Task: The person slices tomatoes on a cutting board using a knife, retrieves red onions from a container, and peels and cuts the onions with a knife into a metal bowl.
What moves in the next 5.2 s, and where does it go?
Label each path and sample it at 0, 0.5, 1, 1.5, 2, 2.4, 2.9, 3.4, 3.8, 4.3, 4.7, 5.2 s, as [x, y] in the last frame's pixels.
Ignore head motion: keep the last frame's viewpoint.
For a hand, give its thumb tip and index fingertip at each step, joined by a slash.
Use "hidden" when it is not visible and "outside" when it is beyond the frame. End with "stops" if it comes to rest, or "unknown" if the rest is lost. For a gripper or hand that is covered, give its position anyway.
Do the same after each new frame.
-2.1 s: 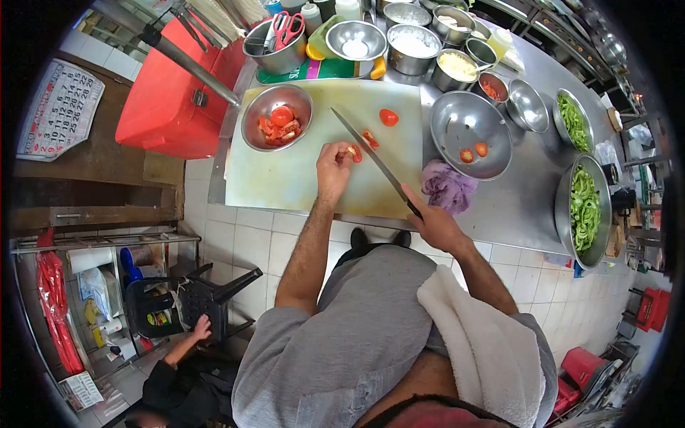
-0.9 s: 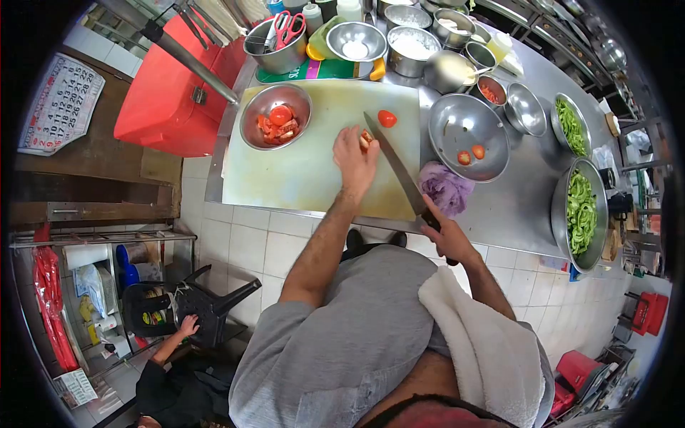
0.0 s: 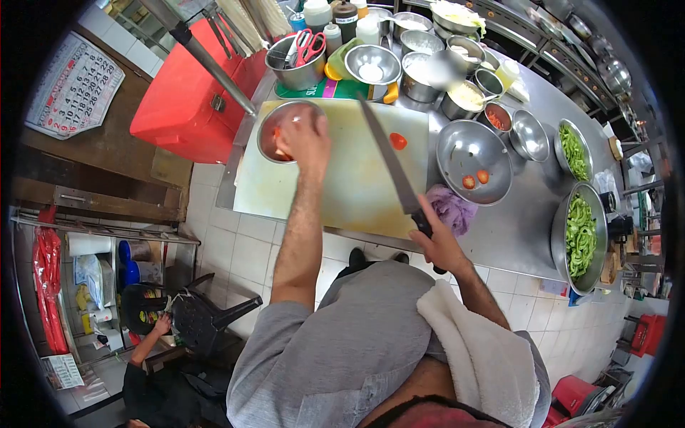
long kitchen knife with black handle: [398, 178] [428, 196] [399, 186] [410, 198] [397, 182] [389, 175] [401, 192] [392, 184] [394, 190] [392, 178] [401, 197] [389, 187]
red tomato half: [398, 140] [385, 149] [371, 159] [374, 158] stops
left hand: [320, 120]/[308, 111] [392, 155]/[389, 145] [370, 167]/[366, 155] [369, 161]/[370, 152] [370, 163]/[370, 154] [369, 163]/[369, 154] [368, 162]/[368, 156] [365, 162]/[365, 157] [366, 162]/[364, 159] stops
right hand: [414, 235]/[420, 195] [433, 249]/[443, 221] [421, 241]/[421, 209] [440, 257]/[432, 226] [427, 238]/[421, 206] [414, 227]/[410, 195] [431, 252]/[425, 219] [424, 241]/[418, 208] [434, 251]/[418, 218] [415, 229]/[412, 195] [428, 251]/[425, 219] [418, 245]/[412, 211]

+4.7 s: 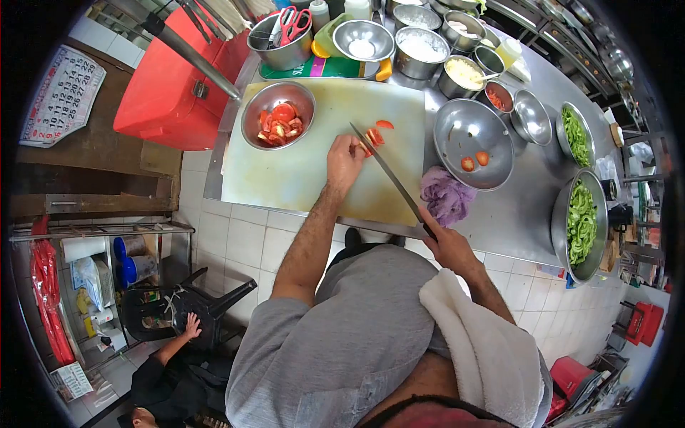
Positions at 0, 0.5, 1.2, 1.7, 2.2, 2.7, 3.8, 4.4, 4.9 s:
long kitchen knife with black handle: [396, 182] [384, 172] [387, 180] [417, 160] [399, 195] [377, 191] [395, 177] [400, 177] [404, 172]
red tomato half: [369, 142] [369, 142] [370, 140] [377, 134] [353, 125] [323, 115] hidden hidden hidden
red tomato: [284, 112] [284, 112] [284, 112] [284, 112] [284, 112] [284, 112] [280, 91] [363, 139] [364, 138]
left hand: [357, 147]/[354, 144] [357, 149]/[354, 146] [356, 148]/[353, 145] [383, 138]/[369, 122] [379, 129]/[368, 120] [333, 108]/[327, 102] [294, 95]/[270, 79] [367, 146]/[363, 129] [367, 151]/[364, 133]
right hand: [426, 239]/[422, 206] [415, 233]/[409, 198] [419, 237]/[412, 203] [435, 216]/[435, 183] [415, 243]/[417, 206] [401, 244]/[397, 192] [409, 230]/[413, 197] [420, 233]/[423, 196] [431, 237]/[431, 199]

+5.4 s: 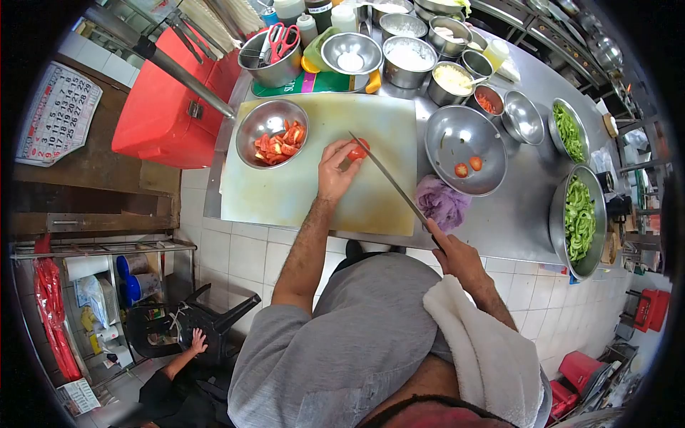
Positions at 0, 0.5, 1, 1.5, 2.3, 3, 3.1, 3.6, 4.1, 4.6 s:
long kitchen knife with black handle: [402, 194] [367, 158] [384, 181] [387, 179] [387, 188] [389, 180] [394, 183] [395, 201] [374, 179] [415, 170]
red tomato: [358, 150] [354, 147] [341, 146] [356, 157] [355, 158] [354, 156] [351, 157] [345, 160] [343, 167] [345, 170]
left hand: [358, 161]/[355, 144] [355, 157]/[351, 141] [343, 150]/[336, 137] [351, 156]/[346, 147] [353, 158]/[350, 149] [350, 154]/[343, 145] [356, 154]/[347, 141] [348, 162]/[343, 150] [348, 172]/[341, 159] [356, 152]/[351, 148]
right hand: [437, 254]/[432, 220] [397, 209]/[389, 179] [412, 233]/[407, 199] [421, 240]/[413, 206] [427, 249]/[416, 217] [416, 237]/[414, 203] [421, 242]/[419, 207] [429, 253]/[418, 222] [408, 230]/[396, 199] [434, 234]/[439, 199]

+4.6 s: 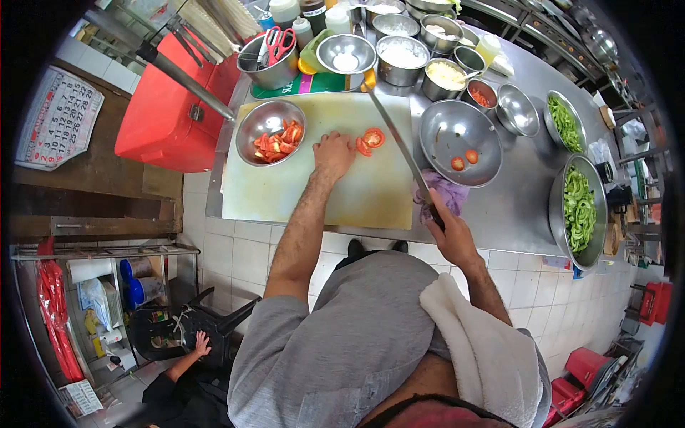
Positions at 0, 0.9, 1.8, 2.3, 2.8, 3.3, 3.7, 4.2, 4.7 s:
long kitchen knife with black handle: [410, 162] [419, 178] [407, 181] [397, 164] [401, 180] [410, 193] [387, 192] [375, 181] [366, 178]
red tomato half: [374, 137] [373, 143] [367, 134] [366, 138] [350, 133] stops
left hand: [352, 148]/[347, 145] [364, 144]/[369, 132] [374, 135]/[366, 129] [370, 138]/[365, 133] [378, 132]/[382, 128] [441, 139]/[441, 123] [343, 174]/[338, 159] [339, 155]/[330, 156] [339, 156]/[334, 157]
right hand: [431, 224]/[434, 189] [436, 242]/[442, 207] [430, 241]/[429, 208] [415, 214]/[413, 181] [432, 239]/[423, 210] [428, 244]/[426, 213] [418, 245]/[412, 213] [408, 238]/[402, 205] [401, 228]/[393, 197]

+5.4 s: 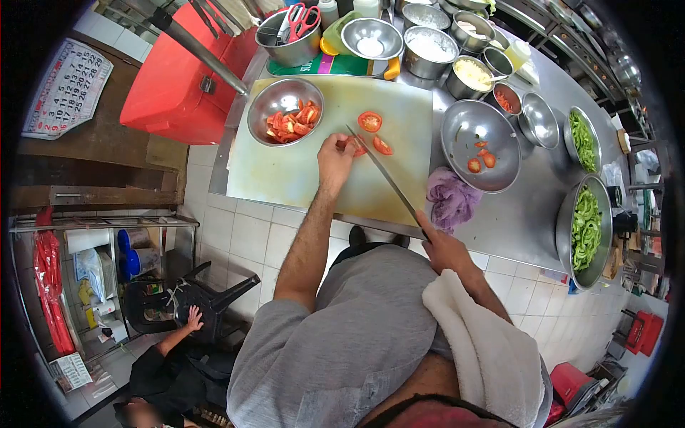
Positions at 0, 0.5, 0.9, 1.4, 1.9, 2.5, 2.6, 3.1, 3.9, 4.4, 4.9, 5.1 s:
long kitchen knife with black handle: [394, 186] [394, 175] [386, 176] [392, 182] [382, 164] [380, 178] [376, 172] [419, 172] [396, 197] [403, 182] [394, 181] [383, 163]
red tomato half: [370, 121] [370, 121] [370, 121] [370, 121] [370, 121] [370, 121] [370, 121] [370, 121] [338, 127] [355, 142] [359, 145] [359, 147]
left hand: [351, 143]/[346, 140] [344, 146]/[342, 141] [346, 146]/[345, 142] [352, 141]/[349, 139] [342, 149]/[340, 146] [350, 146]/[350, 145] [349, 150]/[350, 149] [354, 126]/[346, 120] [340, 130]/[337, 121] [351, 141]/[345, 134] [357, 141]/[349, 140] [356, 144]/[348, 144]
right hand: [426, 245]/[420, 211] [421, 233]/[419, 199] [415, 236]/[410, 200] [427, 244]/[419, 209] [409, 216]/[402, 181] [406, 232]/[402, 197] [400, 224]/[396, 188] [438, 237]/[442, 202] [426, 255]/[425, 219] [426, 239]/[427, 205] [422, 245]/[417, 209] [409, 225]/[405, 187]

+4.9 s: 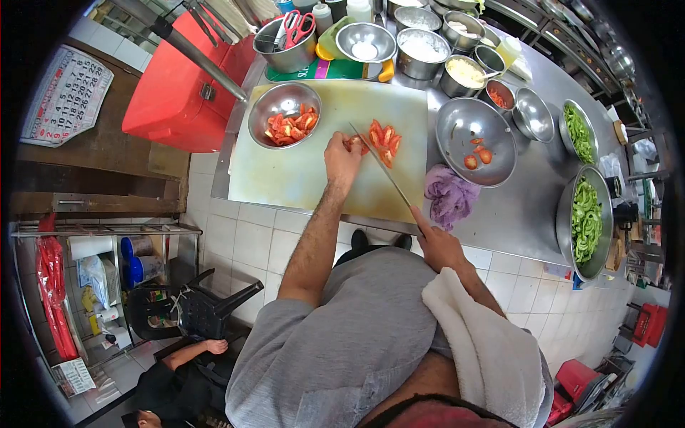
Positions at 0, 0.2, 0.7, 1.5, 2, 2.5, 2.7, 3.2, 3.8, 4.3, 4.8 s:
long kitchen knife with black handle: [392, 179] [380, 162] [384, 170] [377, 160] [376, 167] [386, 176] [390, 186] [395, 175] [407, 185] [398, 183] [358, 147]
red tomato half: [356, 146] [356, 147] [357, 145] [354, 149] [354, 149] [357, 146] [358, 150] [369, 152] hidden hidden hidden
pile of tomato wedges: [384, 142] [384, 142] [384, 142] [384, 142] [384, 142] [384, 142] [384, 142] [384, 142] [388, 132] [377, 127] [303, 114]
left hand: [354, 142]/[346, 141] [353, 144]/[346, 145] [352, 143]/[344, 141] [349, 149]/[343, 147] [350, 147]/[346, 145] [350, 143]/[346, 142] [350, 146]/[346, 143] [355, 143]/[347, 138] [400, 133]/[383, 117] [382, 128]/[375, 117] [282, 94]/[272, 93]
right hand: [421, 241]/[415, 206] [408, 222]/[402, 185] [410, 224]/[406, 189] [403, 208]/[399, 173] [408, 222]/[400, 188] [419, 234]/[413, 200] [422, 242]/[414, 208] [422, 236]/[419, 199] [416, 227]/[422, 191] [407, 224]/[412, 186] [378, 187]/[370, 148]

